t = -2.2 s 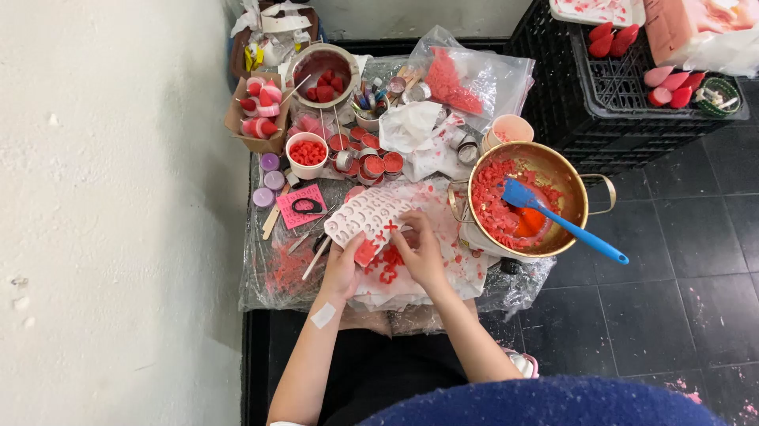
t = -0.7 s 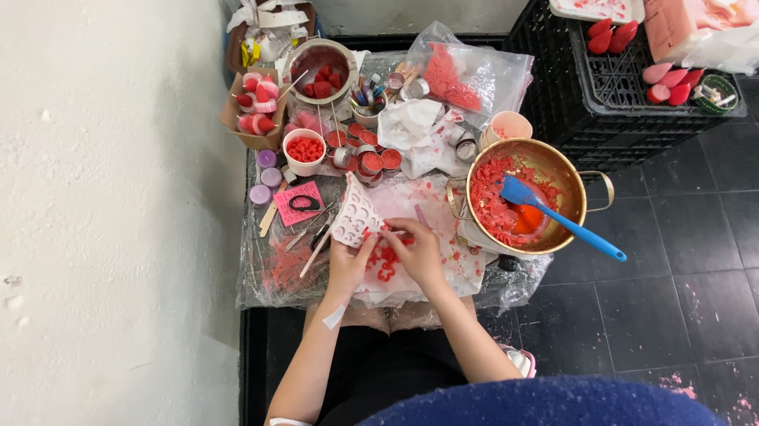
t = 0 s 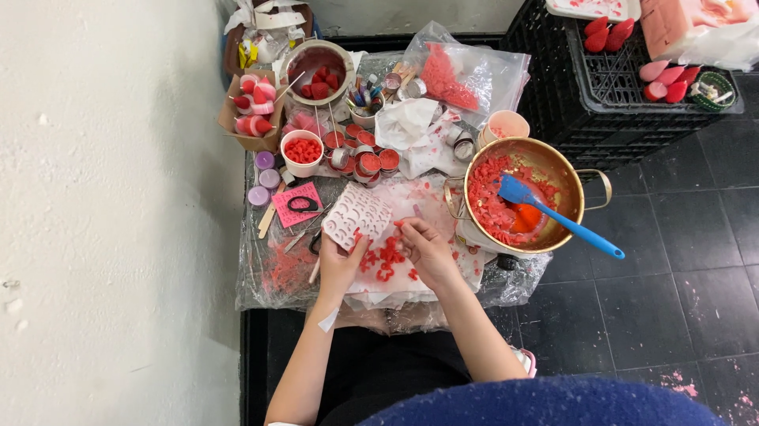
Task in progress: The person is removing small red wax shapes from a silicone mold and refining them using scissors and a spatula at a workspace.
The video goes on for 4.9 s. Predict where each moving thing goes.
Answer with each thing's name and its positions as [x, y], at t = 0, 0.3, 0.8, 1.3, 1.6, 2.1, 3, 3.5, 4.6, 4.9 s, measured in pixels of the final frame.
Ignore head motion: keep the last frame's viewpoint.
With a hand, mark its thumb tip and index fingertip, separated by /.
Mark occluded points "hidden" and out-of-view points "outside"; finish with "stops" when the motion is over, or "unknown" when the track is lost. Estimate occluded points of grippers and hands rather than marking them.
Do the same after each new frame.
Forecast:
white silicone alphabet mold: [357, 217] [357, 217] [366, 213] [370, 212] [366, 212] [369, 213] [368, 220] [373, 213] stops
left hand: [366, 238]/[348, 219] [364, 237]/[346, 218] [358, 232]/[349, 208] [374, 239]/[367, 214] [376, 243]/[374, 222] [371, 240]/[370, 223] [372, 243]/[363, 222] [382, 238]/[376, 221] [381, 238]/[377, 230] [382, 240]/[377, 230]
right hand: [407, 226]/[400, 226] [429, 231]/[425, 231] [509, 206]/[511, 194] [383, 255]/[390, 223] [387, 250]/[395, 224] [395, 246]/[396, 240] [541, 201]/[547, 197] [394, 247]/[392, 231] [398, 239]/[395, 235] [398, 239]/[397, 237]

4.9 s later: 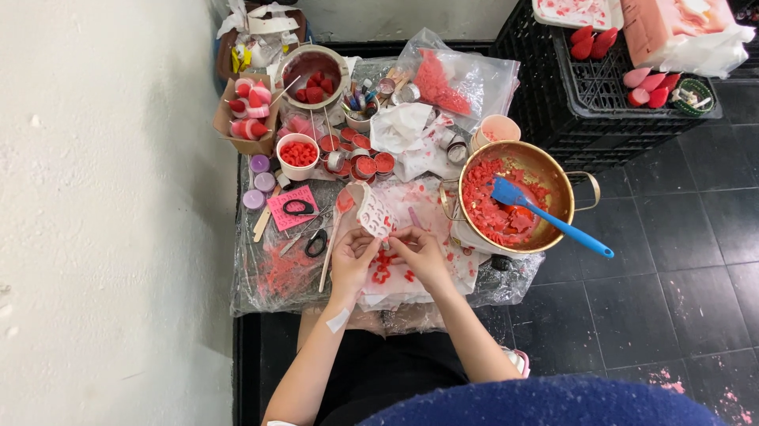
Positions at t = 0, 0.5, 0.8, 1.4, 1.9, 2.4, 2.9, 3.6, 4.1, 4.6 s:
white silicone alphabet mold: [371, 211] [370, 216] [369, 218] [368, 214] [365, 220] [364, 219] [365, 220] [366, 225] [351, 224] [353, 220]
left hand: [377, 241]/[371, 232] [367, 240]/[362, 232] [367, 242]/[361, 235] [370, 243]/[366, 240] [365, 240]/[360, 221] [370, 244]/[367, 227] [372, 248]/[371, 239] [365, 246]/[362, 228] [343, 241]/[345, 224] [357, 234]/[356, 220]
right hand: [393, 240]/[391, 238] [401, 247]/[399, 241] [525, 190]/[521, 180] [382, 247]/[382, 237] [487, 212]/[482, 202] [391, 241]/[390, 221] [386, 243]/[388, 234] [396, 237]/[397, 236] [507, 203]/[502, 188] [379, 247]/[375, 239]

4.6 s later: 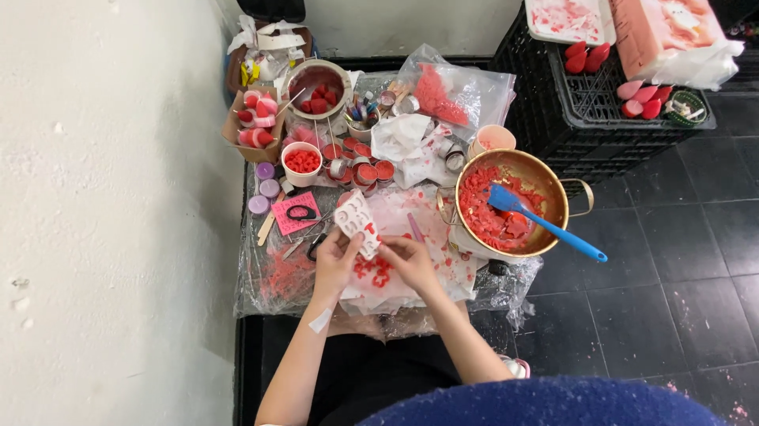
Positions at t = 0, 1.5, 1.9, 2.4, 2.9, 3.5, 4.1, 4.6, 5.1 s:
white silicone alphabet mold: [356, 222] [271, 226] [224, 273] [215, 283] stops
left hand: [360, 236]/[359, 222] [258, 243]/[253, 227] [190, 285]/[197, 264] [181, 302]/[189, 282] [180, 302]/[190, 282] [196, 298]/[199, 286] [210, 293]/[203, 286] [202, 297]/[196, 289] [201, 297]/[194, 290]
right hand: [382, 249]/[377, 241] [391, 245]/[389, 222] [382, 238]/[380, 220] [287, 279]/[271, 267] [278, 271]/[276, 265] [279, 273]/[280, 267] [275, 268]/[273, 262] [276, 275]/[276, 270] [281, 270]/[272, 264]

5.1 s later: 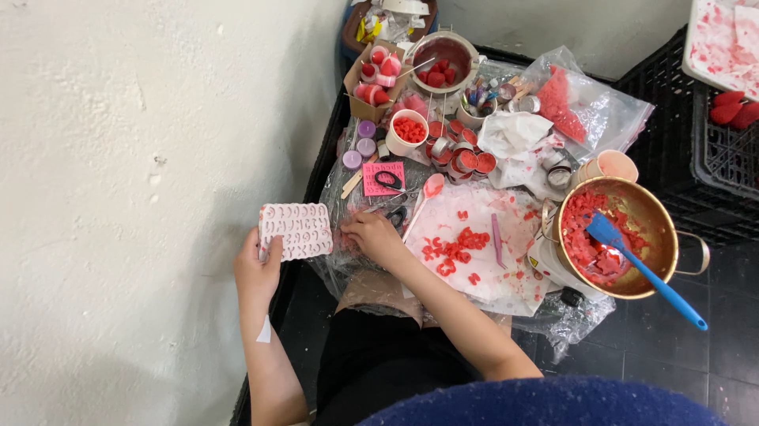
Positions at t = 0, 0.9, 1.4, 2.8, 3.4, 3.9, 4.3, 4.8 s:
white silicone alphabet mold: [295, 231] [297, 231] [309, 229] [341, 245] stops
left hand: [278, 237]/[272, 228] [281, 240]/[278, 229] [282, 233]/[282, 217] [322, 243]/[313, 233] [419, 249]/[416, 233] [431, 258]/[437, 239] [458, 268]/[462, 252] [449, 255]/[456, 247]
right hand: [350, 237]/[344, 228] [460, 224]/[457, 219] [529, 225]/[533, 221] [405, 227]/[412, 224] [616, 250]/[623, 253] [626, 275]/[623, 252] [478, 260]/[477, 245] [475, 253]/[475, 246]

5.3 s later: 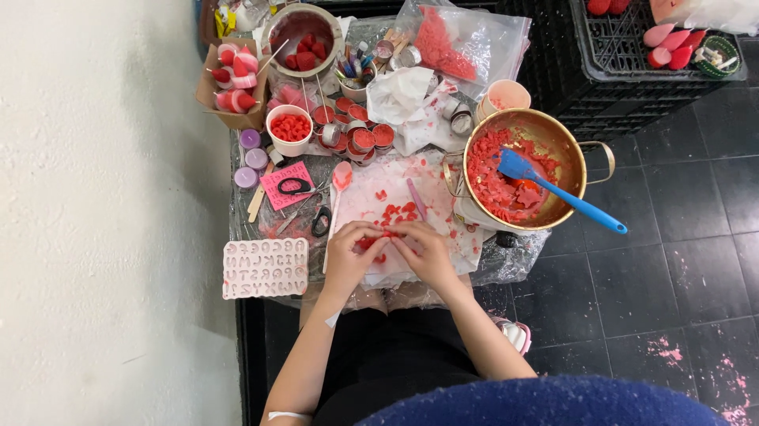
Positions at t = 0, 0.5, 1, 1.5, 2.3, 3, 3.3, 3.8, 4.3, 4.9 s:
pink craft knife: [417, 201] [417, 201] [417, 201] [417, 201] [417, 201] [414, 212] [413, 233] [407, 228] [408, 227] [402, 230]
small red wax letter: hidden hidden hidden [386, 234] [286, 241] [344, 236] [357, 233] [364, 239] [370, 240] [371, 247]
left hand: [386, 242]/[382, 234] [410, 197]/[409, 189] [469, 195]/[466, 183] [387, 243]/[390, 228] [289, 246]/[285, 237] [351, 242]/[341, 229] [362, 241]/[355, 224] [371, 243]/[364, 230] [376, 250]/[372, 234] [374, 256]/[373, 239]
right hand: [394, 241]/[391, 226] [404, 235]/[402, 232] [408, 240]/[407, 236] [391, 241]/[392, 237] [317, 209]/[308, 196] [413, 217]/[417, 202] [393, 239]/[398, 229] [390, 240]/[391, 229] [391, 240]/[392, 232] [386, 245]/[390, 238]

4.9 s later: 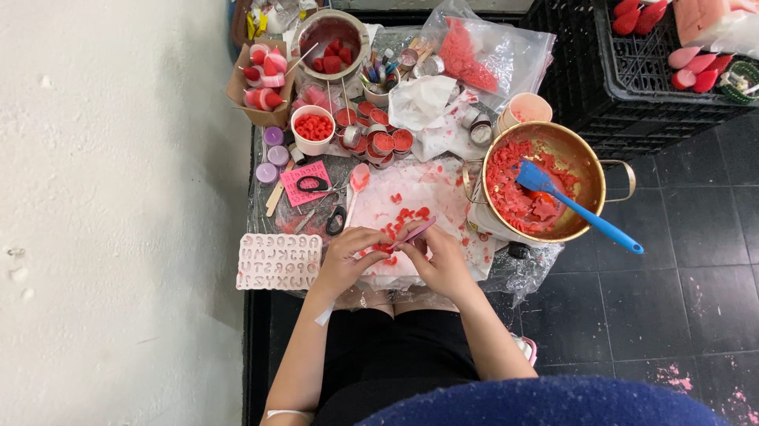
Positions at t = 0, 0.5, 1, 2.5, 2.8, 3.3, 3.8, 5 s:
pink craft knife: [416, 231] [423, 228] [435, 229] [425, 243] [431, 233] [440, 226] [436, 236] [398, 210]
small red wax letter: [384, 246] [386, 243] [385, 236] [389, 250] [388, 237] [384, 233] [378, 232] [302, 224]
left hand: [387, 256]/[387, 239] [388, 254]/[393, 236] [385, 247]/[388, 230] [382, 244]/[393, 256] [379, 235]/[390, 239] [374, 234]/[388, 228] [376, 234]/[381, 222] [298, 227]/[297, 220]
right hand: [400, 245]/[403, 238] [405, 244]/[406, 236] [418, 239]/[418, 233] [404, 251]/[403, 244] [413, 238]/[409, 236] [421, 230]/[419, 224] [415, 233]/[410, 225] [332, 239]/[327, 203]

